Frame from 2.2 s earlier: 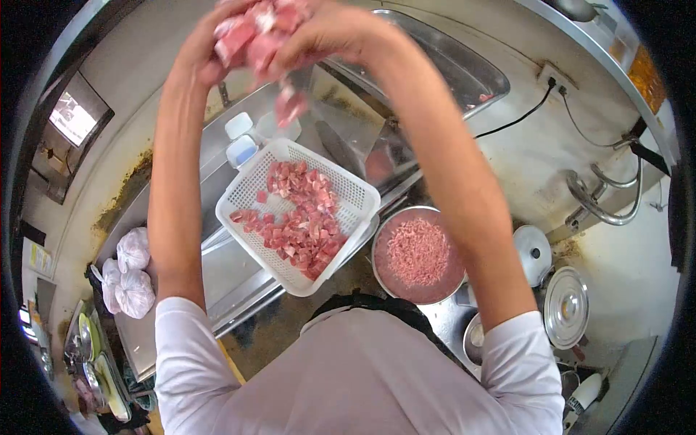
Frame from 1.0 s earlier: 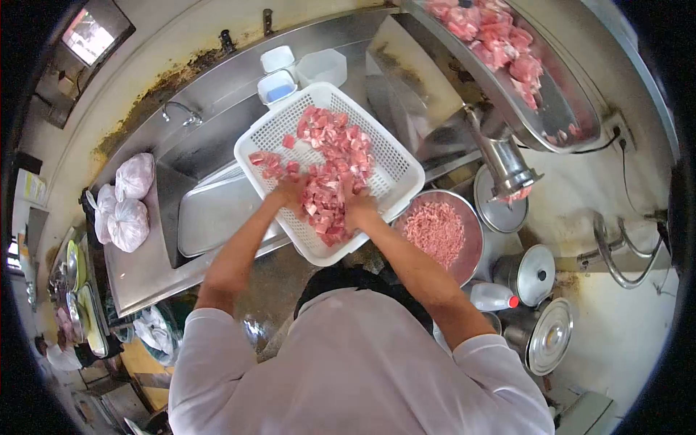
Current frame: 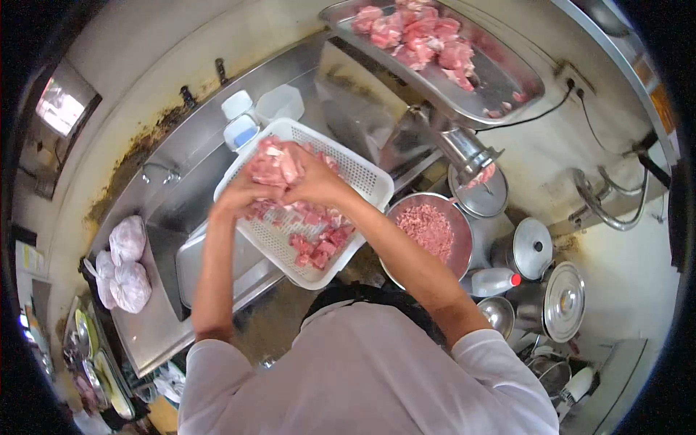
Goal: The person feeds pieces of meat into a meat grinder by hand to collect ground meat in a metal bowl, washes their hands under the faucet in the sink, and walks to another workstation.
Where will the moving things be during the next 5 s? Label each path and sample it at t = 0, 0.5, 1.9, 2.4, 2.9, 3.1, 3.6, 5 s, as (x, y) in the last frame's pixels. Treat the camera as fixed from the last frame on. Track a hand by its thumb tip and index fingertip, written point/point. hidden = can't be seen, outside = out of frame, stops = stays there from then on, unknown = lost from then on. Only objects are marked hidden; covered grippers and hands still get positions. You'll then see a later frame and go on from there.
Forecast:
handful of raw meat chunks: (276, 165) outside (472, 49) (459, 64) (467, 58) (460, 46) (466, 51) (441, 58)
left hand: (281, 194)/(278, 155) outside (469, 81)/(463, 58) (456, 80)/(461, 58) (460, 69)/(468, 56) (459, 80)/(467, 75) (449, 78)/(458, 59) (455, 60)/(461, 57)
right hand: (281, 204)/(275, 147) outside (478, 82)/(480, 67) (475, 82)/(483, 69) (478, 84)/(477, 70) (488, 71)/(489, 65) (495, 72)/(495, 65) (483, 75)/(474, 64)

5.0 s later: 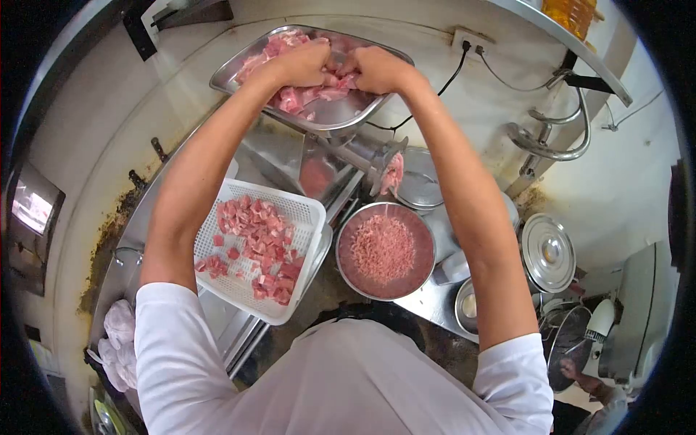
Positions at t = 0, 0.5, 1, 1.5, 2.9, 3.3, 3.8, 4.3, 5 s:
handful of raw meat chunks: (310, 82) (305, 79) (308, 74) (294, 58) (304, 61) (275, 70) (293, 89) stops
left hand: (320, 79)/(327, 73) (324, 86)/(332, 76) (309, 63)/(311, 51) (337, 97)/(337, 94) (308, 95)/(309, 84) (321, 96)/(328, 88) (320, 85)/(320, 71) unknown
right hand: (353, 79)/(344, 73) (352, 78)/(358, 65) (354, 76)/(350, 63) (362, 77)/(354, 72) (345, 94)/(340, 89) (348, 67)/(364, 67) (348, 71)/(359, 68) unknown

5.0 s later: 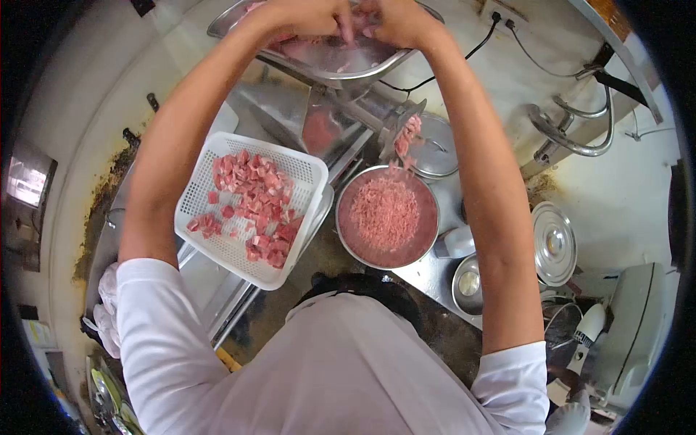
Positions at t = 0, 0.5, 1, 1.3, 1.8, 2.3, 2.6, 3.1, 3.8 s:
handful of raw meat chunks: (299, 38) (301, 15) (325, 18) (324, 15) (297, 17) (300, 34) (294, 38) (300, 36) (299, 32)
left hand: (327, 26)/(338, 26) (298, 15)/(310, 0) (340, 37)/(364, 4) (339, 47)/(349, 32) (343, 34)/(346, 17) (355, 36)/(359, 27) (329, 24)/(341, 17) (341, 20)/(337, 7) (317, 32)/(323, 13)

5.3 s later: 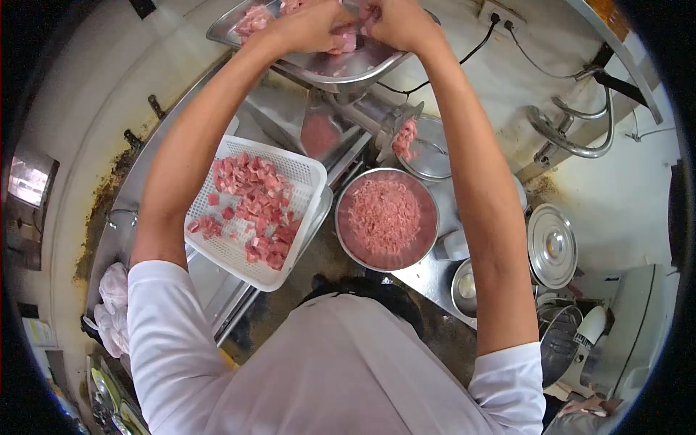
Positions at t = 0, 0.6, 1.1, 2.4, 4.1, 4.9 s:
handful of raw meat chunks: (310, 24) (314, 3) (342, 29) (340, 38) (259, 25) (345, 33)
left hand: (332, 40)/(354, 19) outside (327, 37)/(342, 23) (327, 42)/(313, 32) (302, 8)/(313, 0) (320, 26)/(321, 18)
right hand: (373, 27)/(380, 23) (373, 30)/(371, 15) (359, 29)/(359, 16) (355, 42)/(365, 32) (375, 21)/(381, 22) (369, 27)/(376, 27)

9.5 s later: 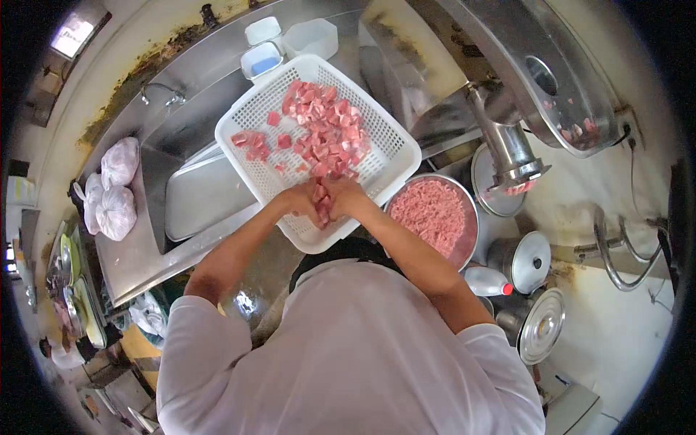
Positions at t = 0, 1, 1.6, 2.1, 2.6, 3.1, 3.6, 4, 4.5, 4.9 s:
handful of raw meat chunks: (322, 200) (295, 55) (536, 30) (538, 24) (536, 26) (525, 14) (516, 19) (550, 50) (520, 8) (550, 61)
left hand: (319, 226)/(322, 178) (313, 95)/(305, 18) (522, 33)/(518, 6) (550, 78)/(571, 81) (537, 68)/(559, 74) (546, 82)/(563, 71) (508, 40)/(526, 30) (557, 69)/(568, 54) (501, 15)/outside (549, 49)/(571, 35)
right hand: (332, 220)/(328, 185) (316, 93)/(320, 36) (576, 76)/(570, 51) (576, 86)/(577, 69) (574, 91)/(568, 76) (569, 90)/(564, 70) (569, 90)/(564, 65) (574, 92)/(568, 68) stops

